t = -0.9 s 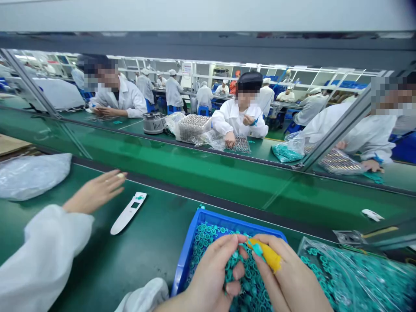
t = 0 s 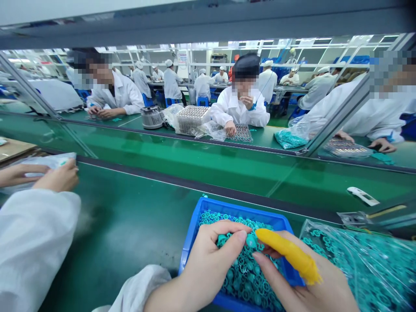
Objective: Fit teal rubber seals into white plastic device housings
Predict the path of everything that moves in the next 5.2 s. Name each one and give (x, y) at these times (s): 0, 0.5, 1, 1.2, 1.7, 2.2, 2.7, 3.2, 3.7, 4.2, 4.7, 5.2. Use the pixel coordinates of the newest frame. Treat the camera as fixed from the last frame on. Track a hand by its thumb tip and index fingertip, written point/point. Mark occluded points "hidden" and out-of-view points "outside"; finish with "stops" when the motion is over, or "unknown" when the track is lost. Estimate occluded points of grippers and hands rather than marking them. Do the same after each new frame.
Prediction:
handful of teal rubber seals: (224, 240) (230, 238) (231, 245) (230, 248) (228, 240) (240, 257) (224, 256) (222, 262) (220, 259) (240, 263) (234, 259) hidden
left hand: (245, 230)/(251, 234) (239, 226)/(246, 224) (249, 232)/(253, 240) (255, 237)/(256, 247) (247, 231)/(247, 232) (258, 266)/(258, 230) (254, 258)/(256, 258) (248, 259)/(258, 265) (243, 252)/(251, 260) (240, 261)/(243, 211) (243, 256)/(241, 207) (248, 268)/(257, 222)

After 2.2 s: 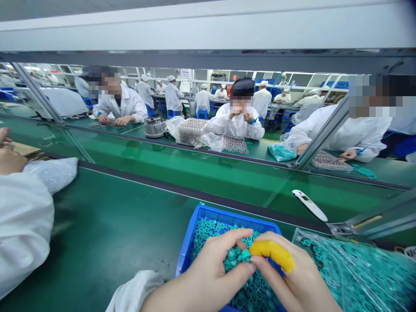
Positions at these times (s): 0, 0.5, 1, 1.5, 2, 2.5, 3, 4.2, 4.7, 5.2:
handful of teal rubber seals: (233, 257) (219, 253) (217, 257) (215, 255) (232, 261) (227, 254) hidden hidden (218, 255) (225, 266)
left hand: (249, 264)/(250, 234) (244, 253)/(246, 254) (239, 254)/(248, 258) (235, 248)/(242, 255) (233, 262)/(236, 212) (235, 254)/(233, 208) (240, 267)/(247, 221) (234, 235)/(240, 225) (247, 251)/(240, 253) (224, 219)/(236, 227)
right hand: (255, 252)/(251, 259) (260, 257)/(263, 256) (261, 260)/(262, 260) (253, 258)/(253, 254) (237, 262)/(239, 261) (261, 260)/(266, 253) (248, 260)/(245, 268) (236, 266)/(240, 260) (262, 260)/(261, 256) (237, 264)/(232, 251)

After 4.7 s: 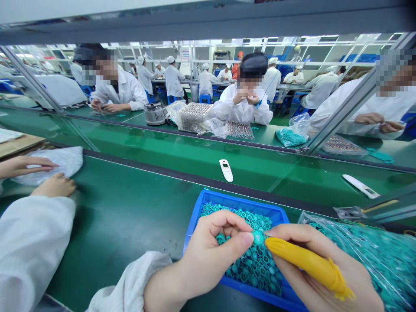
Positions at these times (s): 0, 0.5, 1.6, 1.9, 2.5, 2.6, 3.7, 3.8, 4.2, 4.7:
white plastic housing: (226, 170) (226, 170) (226, 170) (226, 170) (226, 170) (226, 170) (227, 203) (250, 233) (271, 258) (264, 256)
handful of teal rubber seals: (226, 237) (232, 247) (227, 245) (230, 252) (225, 254) hidden hidden hidden hidden hidden
teal rubber seal: hidden hidden hidden hidden (257, 239) (259, 238) (277, 217) (283, 224) (277, 221) (267, 217)
left hand: (256, 233)/(248, 236) (231, 203)/(243, 211) (228, 206)/(239, 216) (224, 206)/(244, 215) (220, 198)/(241, 188) (235, 200)/(236, 181) (226, 189)/(241, 178) (249, 213)/(264, 203) (283, 245)/(283, 224) (277, 233)/(282, 214)
right hand: (271, 242)/(270, 238) (245, 246)/(240, 234) (233, 250)/(227, 231) (237, 254)/(228, 241) (263, 234)/(255, 230) (264, 233)/(255, 229) (286, 216)/(278, 212) (295, 221)/(286, 221) (297, 234)/(294, 227) (276, 222)/(285, 212)

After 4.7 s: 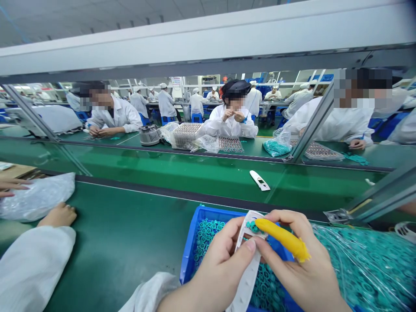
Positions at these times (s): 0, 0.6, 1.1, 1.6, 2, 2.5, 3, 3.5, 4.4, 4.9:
white plastic housing: (248, 262) (249, 259) (255, 264) (260, 268) (252, 266) (256, 243) (189, 222) (174, 217) (140, 204) (140, 204)
white plastic housing: (259, 180) (259, 180) (259, 180) (259, 180) (259, 180) (259, 180) (259, 180) (259, 180) (202, 198) (226, 240)
teal rubber seal: (252, 226) (270, 233) (264, 236) (260, 237) (250, 232) (258, 236) (196, 200) (179, 201) (146, 202) (146, 202)
left hand: (260, 240)/(264, 222) (252, 235)/(260, 219) (262, 244)/(268, 224) (269, 258)/(271, 229) (252, 231)/(262, 225) (250, 241)/(254, 221) (191, 203)/(192, 195) (160, 186)/(154, 178) (200, 175)/(211, 184) (228, 204)/(242, 209)
right hand: (260, 230)/(266, 219) (266, 232)/(266, 226) (267, 238)/(270, 233) (265, 236)/(280, 238) (261, 235)/(268, 232) (262, 234)/(257, 220) (293, 230)/(289, 212) (318, 247)/(315, 237) (243, 233)/(242, 234) (235, 215)/(235, 209)

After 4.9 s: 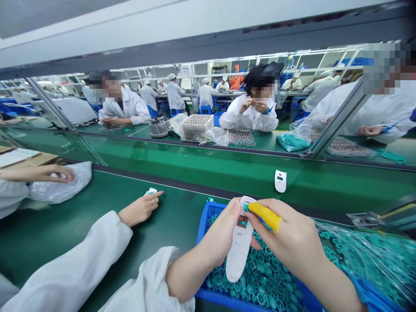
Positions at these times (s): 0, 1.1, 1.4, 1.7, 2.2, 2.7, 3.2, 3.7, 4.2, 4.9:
white plastic housing: (240, 240) (255, 234) (253, 231) (255, 229) (185, 208) (129, 219) stops
white plastic housing: (280, 180) (280, 180) (280, 180) (280, 180) (280, 180) (280, 180) (280, 180) (235, 172) (258, 235) (251, 225)
teal rubber seal: (246, 207) (255, 225) (254, 221) (256, 222) (192, 189) (141, 202) (140, 204) stops
teal rubber seal: hidden hidden hidden hidden hidden hidden hidden (289, 204) (264, 215) (257, 221)
left hand: (241, 200)/(257, 206) (260, 228)/(267, 220) (257, 225)/(263, 217) (256, 227)/(266, 215) (187, 194)/(185, 184) (137, 203)/(132, 199) (210, 170)/(207, 164) (230, 174)/(229, 159) (270, 236)/(270, 211) (251, 223)/(265, 215)
right hand: (249, 213)/(249, 206) (263, 223)/(257, 219) (263, 223)/(257, 216) (263, 221)/(259, 217) (270, 226)/(266, 208) (254, 243)/(247, 243) (252, 244)/(248, 244) (287, 208)/(288, 205) (272, 223)/(270, 214) (262, 221)/(255, 212)

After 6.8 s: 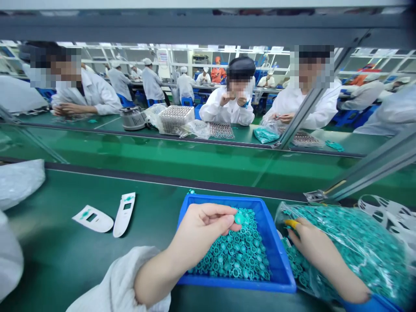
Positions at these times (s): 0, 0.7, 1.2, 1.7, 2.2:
teal rubber seal: (240, 218) (239, 230) (239, 228) hidden hidden
teal rubber seal: hidden (264, 234) (254, 235) hidden hidden
left hand: (237, 219)/(237, 214) (238, 229)/(236, 225) (232, 221)/(236, 225) (214, 215)/(219, 201) (217, 219)/(223, 205)
right hand: (291, 228)/(289, 229) (259, 240)/(257, 220) (258, 245)/(251, 228) unknown

